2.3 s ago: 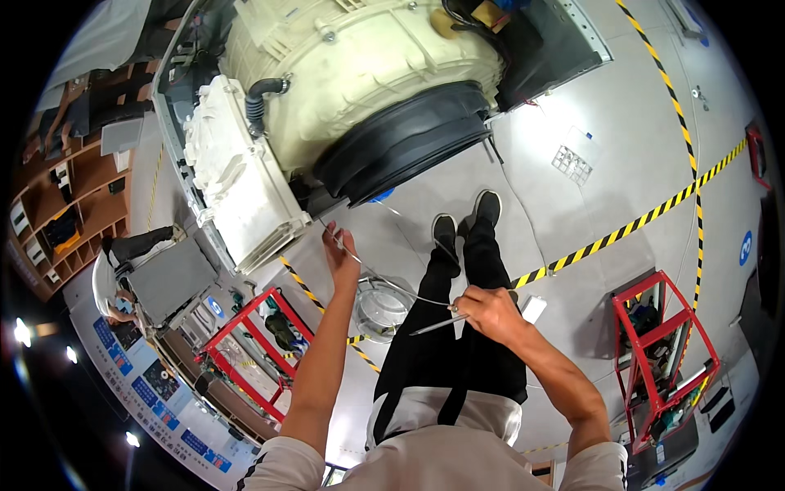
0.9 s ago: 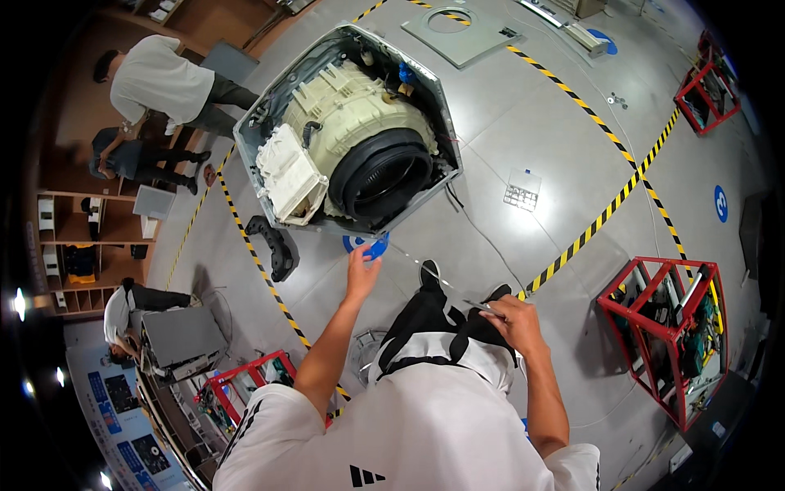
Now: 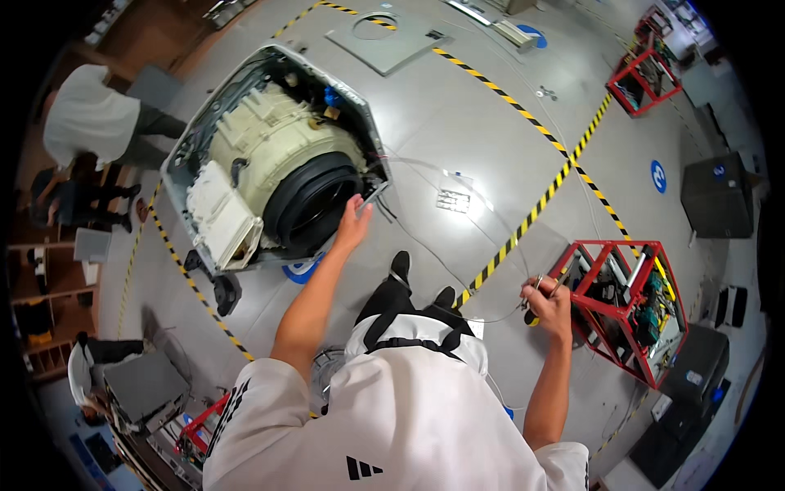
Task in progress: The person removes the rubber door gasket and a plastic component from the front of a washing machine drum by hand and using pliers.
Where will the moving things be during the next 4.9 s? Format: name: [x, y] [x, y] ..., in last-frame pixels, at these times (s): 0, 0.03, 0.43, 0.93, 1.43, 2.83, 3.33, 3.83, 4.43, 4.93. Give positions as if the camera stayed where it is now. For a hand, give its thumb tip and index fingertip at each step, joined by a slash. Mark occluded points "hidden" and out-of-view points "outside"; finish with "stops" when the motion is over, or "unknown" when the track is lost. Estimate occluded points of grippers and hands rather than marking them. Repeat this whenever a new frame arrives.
thin metal wire clamp ring: [442, 241] [445, 234] [447, 224] [468, 186] [493, 140] [523, 58] [496, 50] [492, 51] [485, 46] [485, 46]
screwdriver with yellow and black handle: [536, 295] [537, 291] [544, 278] [558, 252] [603, 181] [575, 34] [522, 32] [522, 47] [534, 58] [546, 66]
left hand: [368, 208]/[362, 199] [367, 202]/[363, 194] [364, 184]/[371, 185] [384, 126]/[393, 127] [435, 68]/[435, 72] [468, 46]/[463, 52] [502, 65]/[500, 73] [528, 54]/[527, 62] [528, 48]/[522, 55] [539, 64]/[535, 73]
right hand: [522, 292]/[523, 293] [525, 285]/[524, 288] [531, 260]/[527, 267] [559, 227]/[554, 237] [596, 164]/[587, 167] [567, 31]/[570, 36] [514, 28]/[516, 33] [514, 42]/[516, 46] [527, 54]/[528, 60] [537, 65]/[539, 69]

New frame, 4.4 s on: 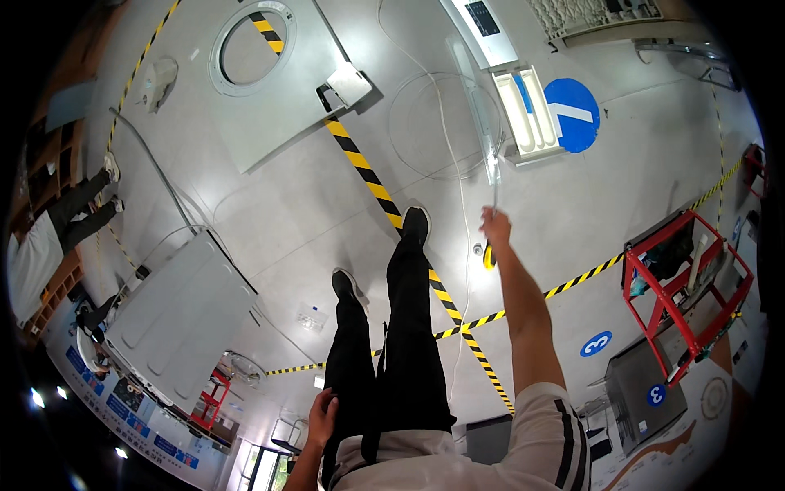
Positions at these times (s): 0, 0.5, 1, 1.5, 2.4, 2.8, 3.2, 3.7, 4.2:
screwdriver with yellow and black handle: [493, 221] [469, 286] [404, 322] [327, 343] [282, 406] [292, 424] [273, 425] [272, 421] [263, 392]
left hand: [335, 400]/[330, 389] [340, 412]/[340, 402] [384, 426]/[387, 421] [385, 429]/[390, 422] [338, 434]/[342, 429] [334, 435]/[337, 431] [341, 433]/[344, 429] [330, 428]/[333, 424] [286, 437]/[289, 433]
right hand: [485, 207]/[481, 212] [453, 279]/[455, 281] [390, 323]/[402, 321] [323, 345]/[331, 341] [283, 405]/[287, 401] [289, 418]/[295, 416] [272, 421]/[277, 418] [266, 417]/[275, 412] [262, 392]/[267, 392]

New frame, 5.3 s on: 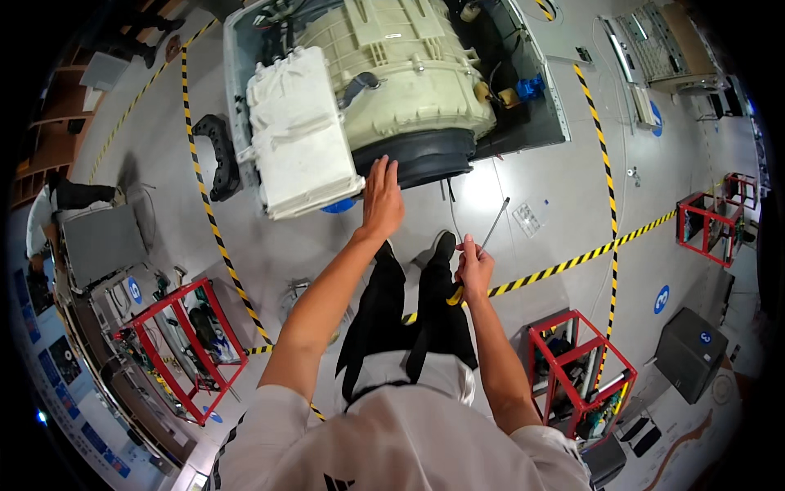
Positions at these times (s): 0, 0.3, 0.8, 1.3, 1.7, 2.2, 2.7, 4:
screwdriver with yellow and black handle: [478, 254] [463, 217] [469, 173] [476, 137] [473, 142] [473, 144] [478, 140] [436, 117]
left hand: [397, 187]/[393, 163] [388, 180]/[386, 156] [377, 173]/[388, 151] [373, 166]/[392, 152] [372, 174]/[391, 159] [379, 174]/[371, 154] [374, 134]/[362, 129] [368, 138]/[365, 137]
right hand: [468, 233]/[457, 248] [457, 202]/[447, 209] [455, 176]/[477, 152] [474, 149]/[470, 131] [472, 155]/[470, 138] [472, 153]/[470, 135] [471, 150]/[473, 133] [443, 120]/[446, 119]

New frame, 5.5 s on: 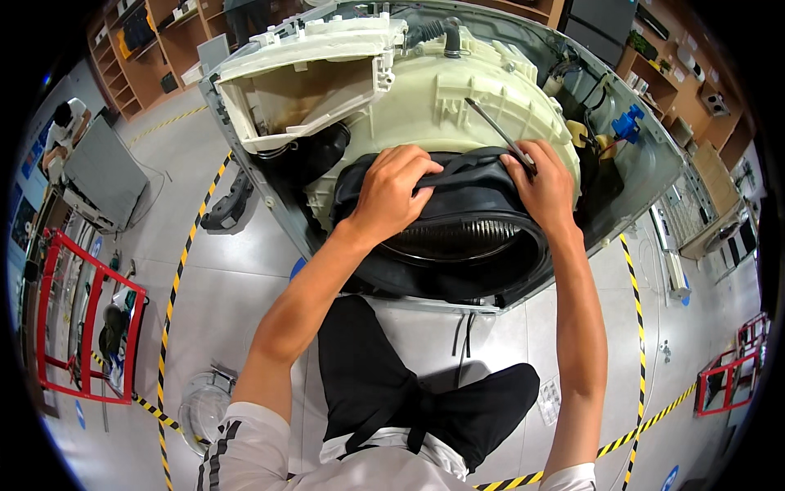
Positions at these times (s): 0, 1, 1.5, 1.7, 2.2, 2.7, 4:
screwdriver with yellow and black handle: [515, 150] [491, 199] [506, 186] [505, 189] [508, 199] [513, 190] [295, 26]
left hand: [426, 186]/[437, 168] [420, 184]/[436, 170] [435, 195]/[442, 181] [435, 198]/[442, 178] [401, 201]/[366, 152] [382, 209]/[375, 170] [385, 209]/[384, 180]
right hand: [506, 156]/[516, 150] [497, 195]/[510, 184] [504, 186]/[515, 171] [507, 192]/[517, 180] [503, 191]/[516, 183] [495, 179]/[518, 174] [302, 24]/[282, 33]

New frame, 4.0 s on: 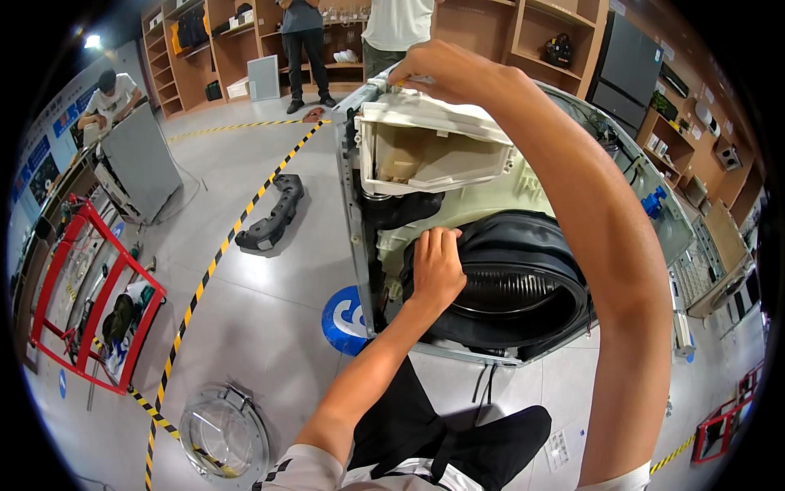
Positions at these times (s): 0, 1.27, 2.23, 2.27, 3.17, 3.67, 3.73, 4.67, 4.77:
dark gray rubber door gasket: [500, 280] [494, 286] [492, 283] [494, 282] [508, 302] [514, 323] [516, 324] [520, 328] [521, 331]
left hand: [451, 261]/[457, 235] [465, 266]/[458, 233] [451, 277]/[446, 235] [444, 277]/[437, 234] [426, 310]/[435, 292] [454, 360]/[458, 346] [463, 367]/[466, 352] [452, 372]/[455, 347] [456, 383]/[460, 360]
right hand: [417, 81]/[395, 83] [496, 271]/[489, 214] [473, 250]/[473, 238] [471, 249]/[471, 238] [486, 311]/[482, 304] [512, 348]/[513, 347] [520, 351]/[520, 351] [526, 358]/[523, 358] [530, 361]/[528, 359]

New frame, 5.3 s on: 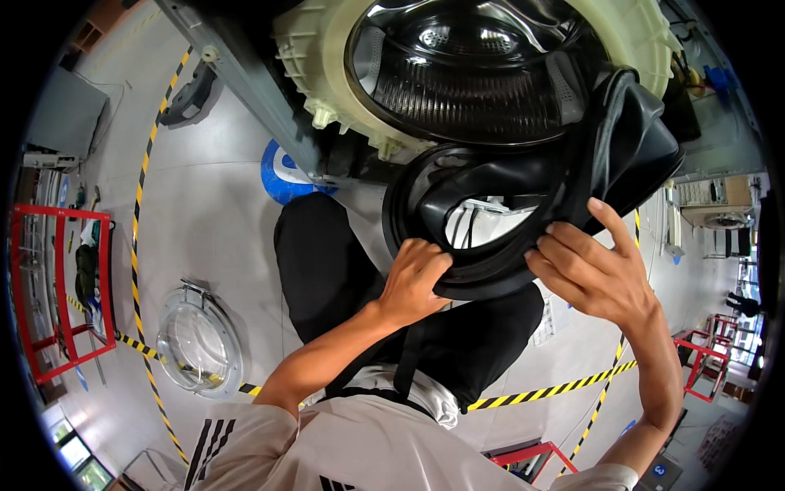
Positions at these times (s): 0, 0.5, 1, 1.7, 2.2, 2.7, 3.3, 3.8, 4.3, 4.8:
dark gray rubber door gasket: [527, 199] [548, 221] [574, 235] [559, 226] [481, 233] [432, 296] [464, 312] [532, 344] [502, 375] [525, 373]
left hand: [452, 291]/[449, 266] [492, 317]/[491, 306] [540, 349]/[548, 340] [456, 345]/[445, 317] [349, 290]/[355, 281] [342, 284]/[358, 281] [419, 344]/[429, 345] [487, 350]/[514, 357] [467, 382]/[485, 390] [491, 414]/[500, 396]
right hand: [558, 268]/[548, 258] [672, 191]/[687, 169] [680, 159]/[671, 145] [644, 207]/[623, 208] [499, 302]/[482, 300] [477, 328]/[465, 318] [533, 324]/[505, 316] [574, 364]/[545, 353] [515, 402]/[504, 395] [574, 347]/[561, 347]

